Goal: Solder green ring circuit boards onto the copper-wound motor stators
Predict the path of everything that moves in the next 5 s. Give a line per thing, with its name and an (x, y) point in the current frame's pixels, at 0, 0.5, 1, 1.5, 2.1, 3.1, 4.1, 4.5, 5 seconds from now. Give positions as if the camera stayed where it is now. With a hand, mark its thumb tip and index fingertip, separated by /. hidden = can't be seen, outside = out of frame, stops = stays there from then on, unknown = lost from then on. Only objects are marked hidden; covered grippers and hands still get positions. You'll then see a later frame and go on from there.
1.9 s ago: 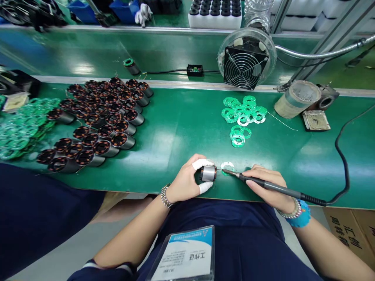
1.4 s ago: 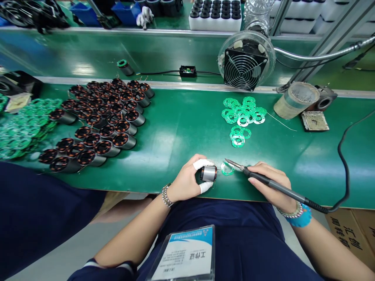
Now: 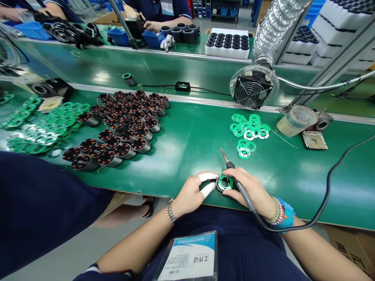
soldering iron: (239, 185) (235, 183) (230, 187) (227, 187) (239, 186) (264, 199) (244, 189) (239, 187) (264, 201)
left hand: (216, 185)/(220, 180) (221, 181)/(217, 183) (220, 183)/(217, 182) (220, 182)/(218, 182) (219, 185)/(215, 185) (217, 183)/(214, 185) (224, 189)/(222, 190) (226, 190)/(221, 188) (224, 187)/(220, 188)
right hand: (224, 192)/(222, 176) (222, 190)/(220, 177) (222, 184)/(212, 180) (220, 184)/(210, 178) (226, 188)/(222, 176) (242, 193)/(235, 190) (229, 192)/(230, 177) (227, 184)/(222, 175) (244, 192)/(239, 183)

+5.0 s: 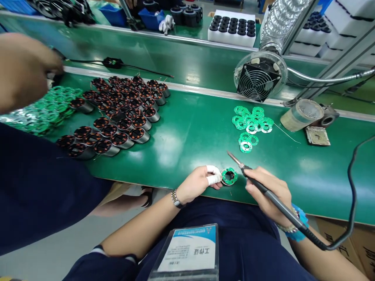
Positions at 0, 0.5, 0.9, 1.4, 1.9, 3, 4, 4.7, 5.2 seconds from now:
soldering iron: (268, 194) (274, 203) (248, 180) (249, 187) (237, 186) (275, 213) (280, 150) (258, 152) (253, 175)
copper-wound motor stator: (228, 178) (228, 178) (229, 178) (229, 181) (224, 181) (228, 181) (228, 159) (206, 76) (206, 76)
green ring circuit board: (229, 176) (230, 175) (230, 177) (230, 181) (224, 180) (229, 179) (234, 155) (211, 64) hidden
green ring circuit board: hidden hidden hidden hidden hidden hidden hidden (245, 152) (240, 167)
left hand: (226, 179)/(222, 180) (225, 179)/(222, 180) (224, 177)/(221, 178) (227, 185)/(222, 186) (224, 184)/(222, 184) (222, 185)/(220, 186) (229, 166)/(235, 147) (206, 99)/(203, 81) (184, 126)/(180, 126)
right hand: (248, 185)/(243, 176) (253, 195)/(244, 192) (237, 182)/(229, 173) (232, 185)/(230, 173) (227, 180)/(221, 173) (252, 203)/(241, 198) (268, 145)/(266, 139) (248, 153)/(245, 144) (244, 173)/(241, 164)

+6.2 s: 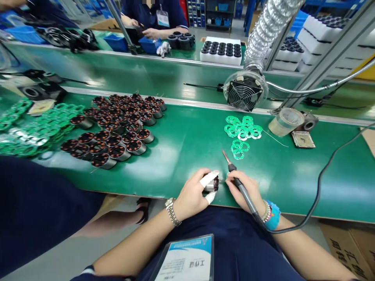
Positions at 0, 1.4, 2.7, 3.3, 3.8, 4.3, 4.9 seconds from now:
soldering iron: (241, 187) (285, 153) (266, 206) (266, 204) (286, 199) (273, 195) (270, 193)
copper-wound motor stator: (212, 184) (195, 166) (195, 166) (195, 166) (195, 166) (195, 166) (213, 178)
piece of solder wire: (275, 139) (271, 136) (206, 162) (208, 161) (221, 135) stops
left hand: (213, 190)/(218, 173) (208, 185)/(211, 163) (221, 174)/(223, 171) (223, 173)/(225, 170) (225, 144)/(228, 142) (192, 173)/(195, 159) (212, 185)/(220, 171)
right hand: (230, 181)/(227, 178) (285, 150)/(277, 147) (249, 198)/(244, 191) (250, 197)/(244, 190) (268, 190)/(267, 181) (257, 188)/(254, 179) (255, 187)/(251, 183)

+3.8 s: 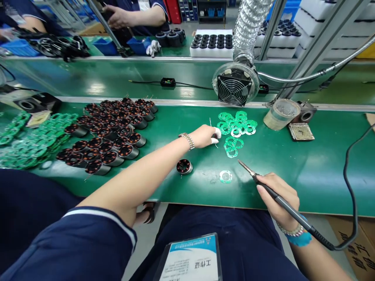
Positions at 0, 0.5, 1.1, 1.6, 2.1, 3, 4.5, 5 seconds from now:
soldering iron: (277, 197) (263, 194) (261, 191) (258, 192) (260, 191) (240, 187) (218, 181) (221, 183)
copper-wound motor stator: (185, 167) (185, 167) (203, 178) (205, 175) (205, 175) (209, 182) (204, 182) (205, 181)
green ring circuit board: (226, 176) (226, 176) (226, 176) (226, 176) (226, 176) (222, 182) (211, 183) (211, 180)
left hand: (217, 142)/(220, 140) (183, 174)/(186, 159) (203, 185)/(211, 170) (207, 184)/(212, 169) (207, 183)/(212, 168) (214, 190)/(211, 174) (209, 182)/(206, 179) (204, 181)/(201, 180)
right hand: (260, 188)/(256, 179) (247, 187)/(243, 178) (246, 186)/(243, 181) (242, 188)/(238, 183) (244, 187)/(240, 182) (220, 192)/(223, 176) (207, 177)/(199, 175) (210, 179)/(204, 175)

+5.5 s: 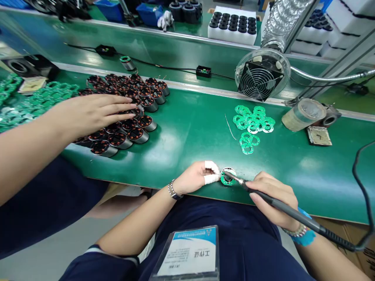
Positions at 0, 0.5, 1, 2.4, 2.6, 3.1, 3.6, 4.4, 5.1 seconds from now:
soldering iron: (272, 201) (274, 206) (247, 180) (281, 219) (283, 219) (255, 184) (254, 189) (289, 219) (301, 217)
copper-wound motor stator: (227, 177) (227, 178) (231, 178) (233, 179) (233, 179) (235, 179) stops
green ring circuit board: (229, 176) (228, 176) (231, 176) (234, 177) (234, 178) (236, 178) stops
left hand: (221, 179)/(218, 178) (221, 180)/(219, 179) (218, 185)/(222, 181) (225, 181)/(224, 180) (225, 181)/(224, 181) (220, 181)/(224, 174) (233, 182)/(229, 181) (230, 186)/(227, 187) (229, 186)/(226, 185)
right hand: (252, 194)/(245, 186) (252, 198)/(243, 193) (230, 183)/(228, 169) (255, 205)/(245, 201) (256, 205)/(246, 199) (237, 184)/(235, 172) (238, 186)/(240, 174) (263, 207)/(253, 201) (273, 204)/(264, 197)

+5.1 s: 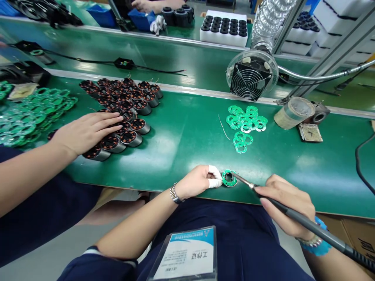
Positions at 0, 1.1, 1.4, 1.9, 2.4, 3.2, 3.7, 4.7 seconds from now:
soldering iron: (288, 212) (254, 151) (253, 153) (249, 170) (234, 186) (241, 184) (245, 187) (277, 188)
copper-wound motor stator: (229, 180) (210, 69) (195, 73) (195, 73) (195, 73) (195, 73) hidden hidden
green ring circuit board: (229, 178) (211, 65) (195, 68) (195, 68) (195, 68) hidden hidden hidden
copper-wound motor stator: hidden hidden hidden (177, 112) (211, 177) (210, 179) (208, 180) (219, 173)
green ring circuit board: hidden (240, 144) (239, 144) (237, 166) (224, 177) (225, 181) stops
left hand: (223, 185)/(220, 184) (214, 80)/(208, 62) (201, 82)/(192, 64) (187, 120)/(180, 119) (211, 187)/(211, 166) (206, 191)/(201, 160) (212, 192)/(211, 173) (217, 178)/(227, 170)
right hand: (264, 200)/(254, 193) (246, 150)/(242, 144) (245, 152)/(241, 145) (241, 171)/(237, 165) (224, 181)/(219, 175) (224, 183)/(226, 172) (231, 184)/(232, 175) (259, 185)/(256, 181)

